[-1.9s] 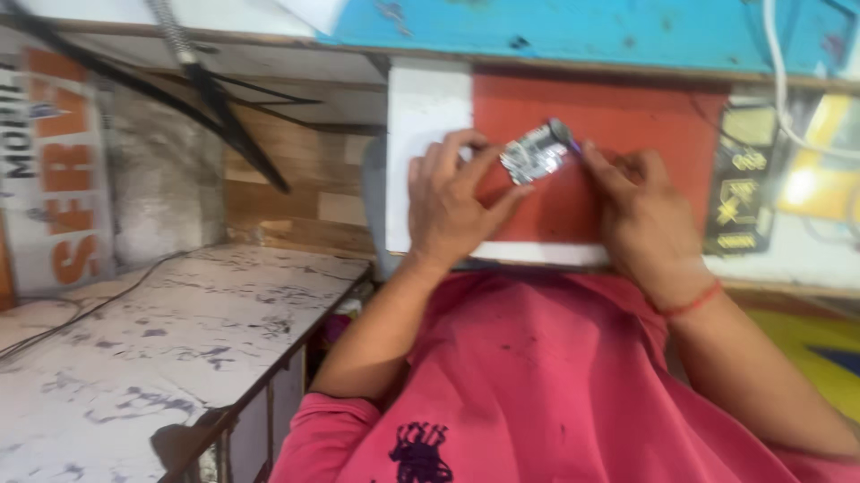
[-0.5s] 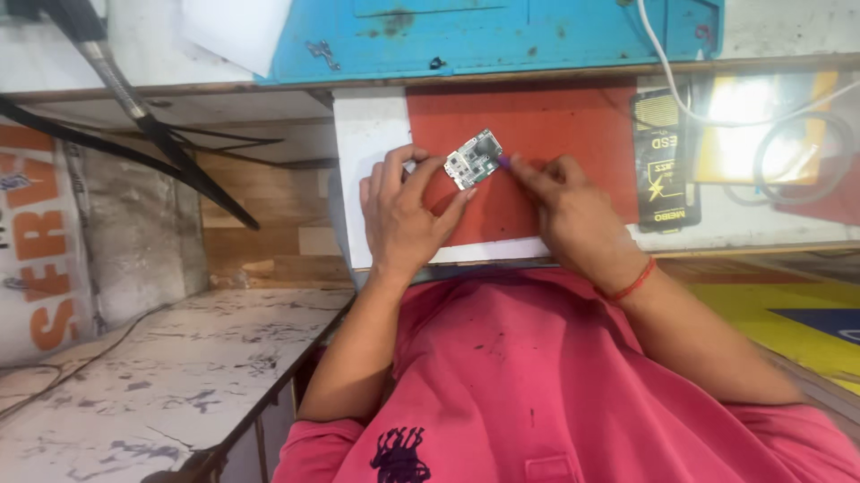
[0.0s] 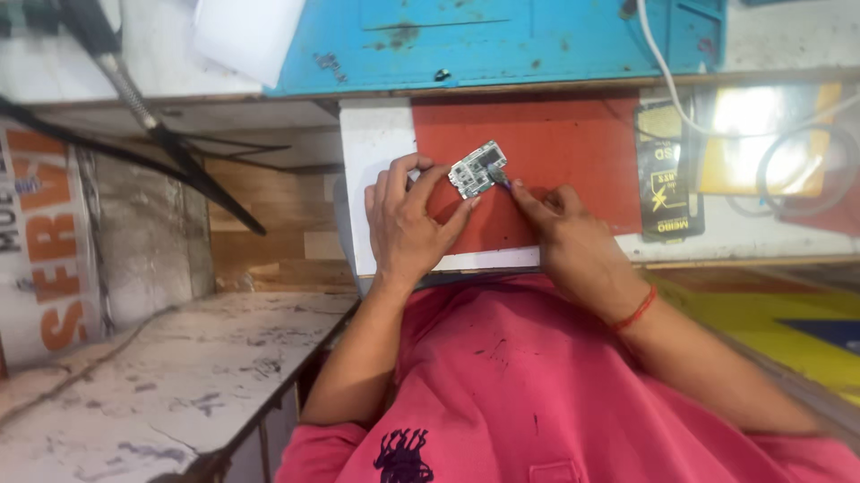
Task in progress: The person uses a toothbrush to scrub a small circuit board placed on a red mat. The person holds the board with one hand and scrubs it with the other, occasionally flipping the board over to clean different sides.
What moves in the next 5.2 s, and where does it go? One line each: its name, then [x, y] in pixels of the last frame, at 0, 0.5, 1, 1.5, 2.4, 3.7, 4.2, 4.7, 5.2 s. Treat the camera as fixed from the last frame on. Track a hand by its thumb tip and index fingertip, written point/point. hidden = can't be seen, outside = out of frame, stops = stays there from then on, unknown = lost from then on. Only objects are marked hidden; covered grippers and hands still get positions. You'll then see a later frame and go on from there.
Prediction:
small green circuit board: [477, 169] [475, 166] [476, 165] [458, 171] [463, 175] [493, 168] [493, 172] [484, 170] [484, 174]
purple toothbrush: [515, 193] [505, 150] [509, 169] [487, 154] [489, 195] [465, 207] [477, 210] [467, 202] [477, 202]
left hand: [471, 200]/[444, 167] [471, 206]/[446, 173] [466, 201]/[444, 165] [456, 205]/[430, 171] [464, 216]/[446, 182] [451, 252]/[457, 215] [454, 252]/[465, 203] [455, 235]/[460, 185] [452, 244]/[461, 196]
right hand: [538, 213]/[503, 157] [536, 198]/[515, 161] [539, 210]/[504, 169] [525, 199]/[488, 169] [507, 228]/[491, 194] [508, 195]/[501, 142] [517, 190]/[514, 148] stops

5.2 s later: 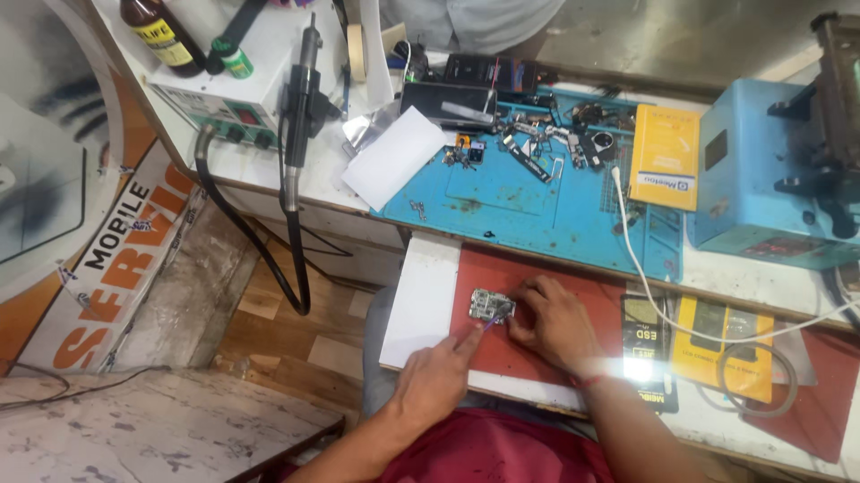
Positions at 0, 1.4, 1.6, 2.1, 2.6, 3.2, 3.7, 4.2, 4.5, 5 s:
small green circuit board: [492, 307] [469, 296] stops
purple toothbrush: [482, 326] [460, 323] [452, 311] [449, 304] [441, 313] [447, 324] [456, 313] [466, 305] [457, 294] [452, 302]
left hand: [455, 353]/[471, 318] [426, 347]/[445, 314] [428, 346]/[445, 311] [425, 346]/[440, 309] [423, 344]/[438, 305] [424, 343]/[437, 305] [435, 348]/[450, 311] [442, 353]/[456, 315] [439, 341]/[449, 301] [428, 349]/[445, 310]
right hand: [514, 320]/[515, 295] [491, 308]/[488, 287] [482, 317]/[483, 286] [482, 312]/[484, 285] [484, 313]/[487, 286] [491, 307]/[495, 286] [496, 313]/[494, 291] [494, 310]/[492, 289] [497, 308]/[499, 289] [488, 306]/[483, 283]

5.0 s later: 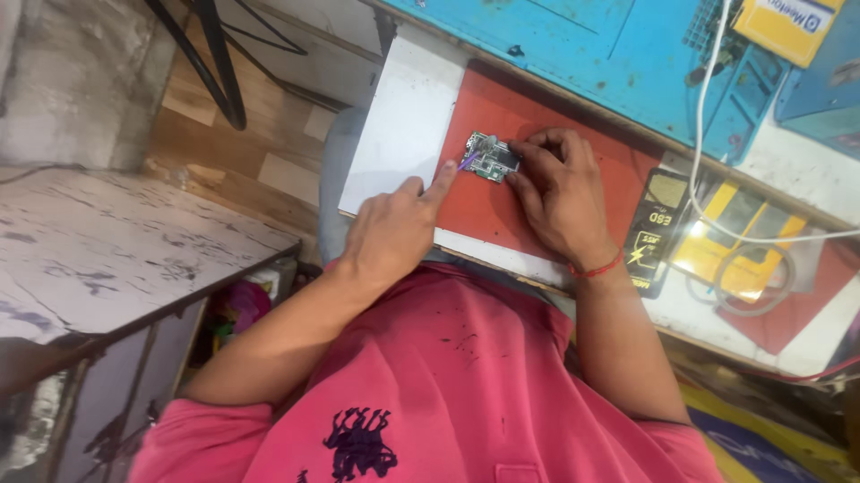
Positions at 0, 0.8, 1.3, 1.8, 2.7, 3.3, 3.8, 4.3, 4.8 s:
purple toothbrush: [460, 165] [458, 155] [469, 169] [468, 174] [485, 186] [457, 164] [445, 175] [449, 180] [452, 182]
left hand: [419, 222]/[449, 175] [421, 218]/[445, 167] [436, 216]/[465, 168] [433, 226]/[461, 178] [445, 232]/[473, 185] [424, 218]/[449, 169] [430, 209]/[437, 172] [434, 216]/[442, 177] [434, 218]/[444, 179]
right hand: [509, 178]/[510, 145] [512, 179]/[515, 146] [516, 174]/[522, 144] [516, 180]/[523, 153] [519, 183]/[525, 150] [512, 190]/[523, 152] [500, 195]/[501, 164] [513, 136]/[507, 126] [512, 124]/[496, 124]

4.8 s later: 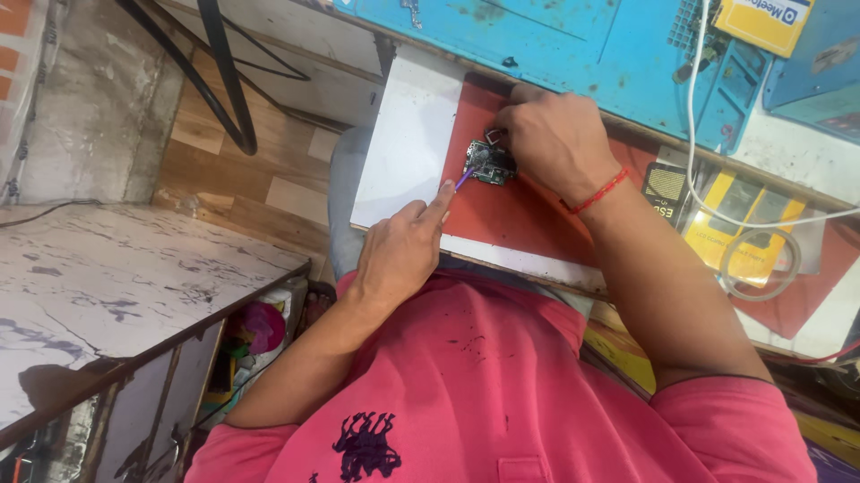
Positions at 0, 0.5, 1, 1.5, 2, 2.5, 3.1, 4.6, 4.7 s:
purple toothbrush: [458, 184] [460, 184] [451, 180] [461, 176] [465, 174] [455, 178] [458, 166] [452, 171] [458, 176]
left hand: [442, 219]/[450, 181] [445, 218]/[453, 180] [442, 214]/[449, 178] [432, 226]/[454, 177] [437, 229]/[460, 177] [426, 230]/[446, 184] [425, 227]/[443, 179] stops
right hand: [513, 125]/[498, 126] [513, 103]/[521, 103] [523, 164]/[525, 136] [509, 193]/[513, 152] [515, 185]/[517, 155] stops

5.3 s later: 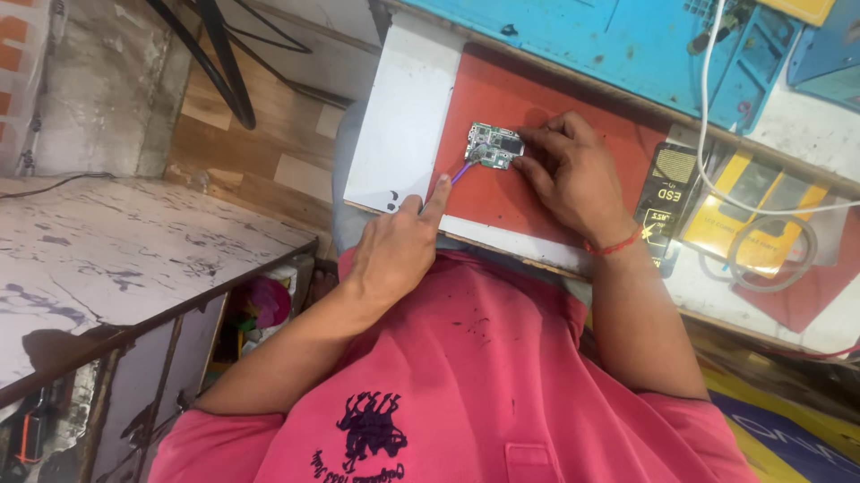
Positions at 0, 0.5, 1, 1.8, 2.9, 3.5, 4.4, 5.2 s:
purple toothbrush: [453, 178] [456, 151] [475, 145] [604, 182] [536, 158] [529, 178] [523, 147] [525, 163]
left hand: [422, 225]/[441, 177] [424, 205]/[443, 151] [439, 198]/[457, 148] [500, 242]/[501, 232] [497, 178]/[479, 134] [492, 171]/[487, 114] stops
right hand: [520, 166]/[524, 138] [521, 167]/[525, 139] [520, 166]/[522, 137] [572, 197]/[556, 184] [555, 206]/[542, 156] [556, 212]/[535, 160] [546, 195]/[526, 150] [548, 197]/[528, 156]

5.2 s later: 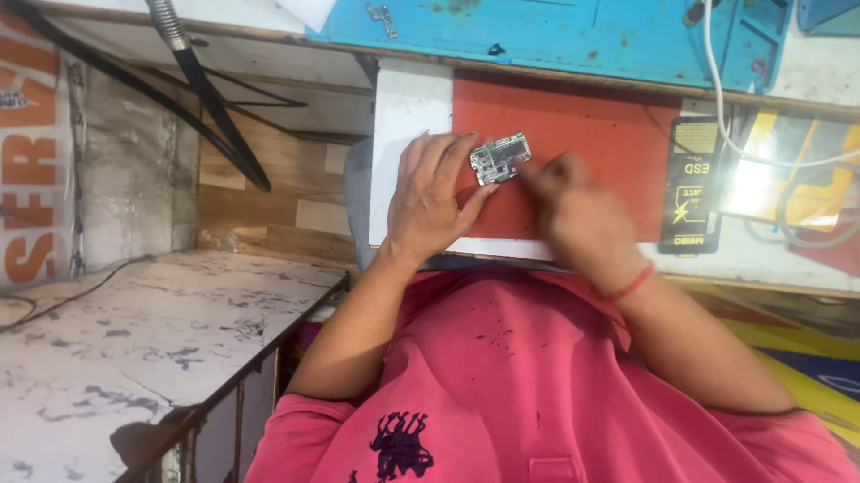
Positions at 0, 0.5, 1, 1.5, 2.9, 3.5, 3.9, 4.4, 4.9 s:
purple toothbrush: [520, 168] [521, 139] [522, 180] [531, 163] [526, 134] [505, 178] [527, 165] [531, 142] [535, 155]
left hand: [489, 187]/[471, 133] [488, 189]/[473, 137] [484, 187]/[472, 135] [491, 185]/[476, 137] [498, 182]/[485, 131] [496, 183]/[482, 129] [497, 185]/[484, 134] stops
right hand: [550, 197]/[522, 160] [553, 193]/[525, 142] [551, 204]/[525, 160] [567, 203]/[537, 159] [570, 178]/[529, 135] [555, 201]/[512, 167] [570, 201]/[535, 159] [563, 200]/[543, 145] [567, 204]/[544, 159]

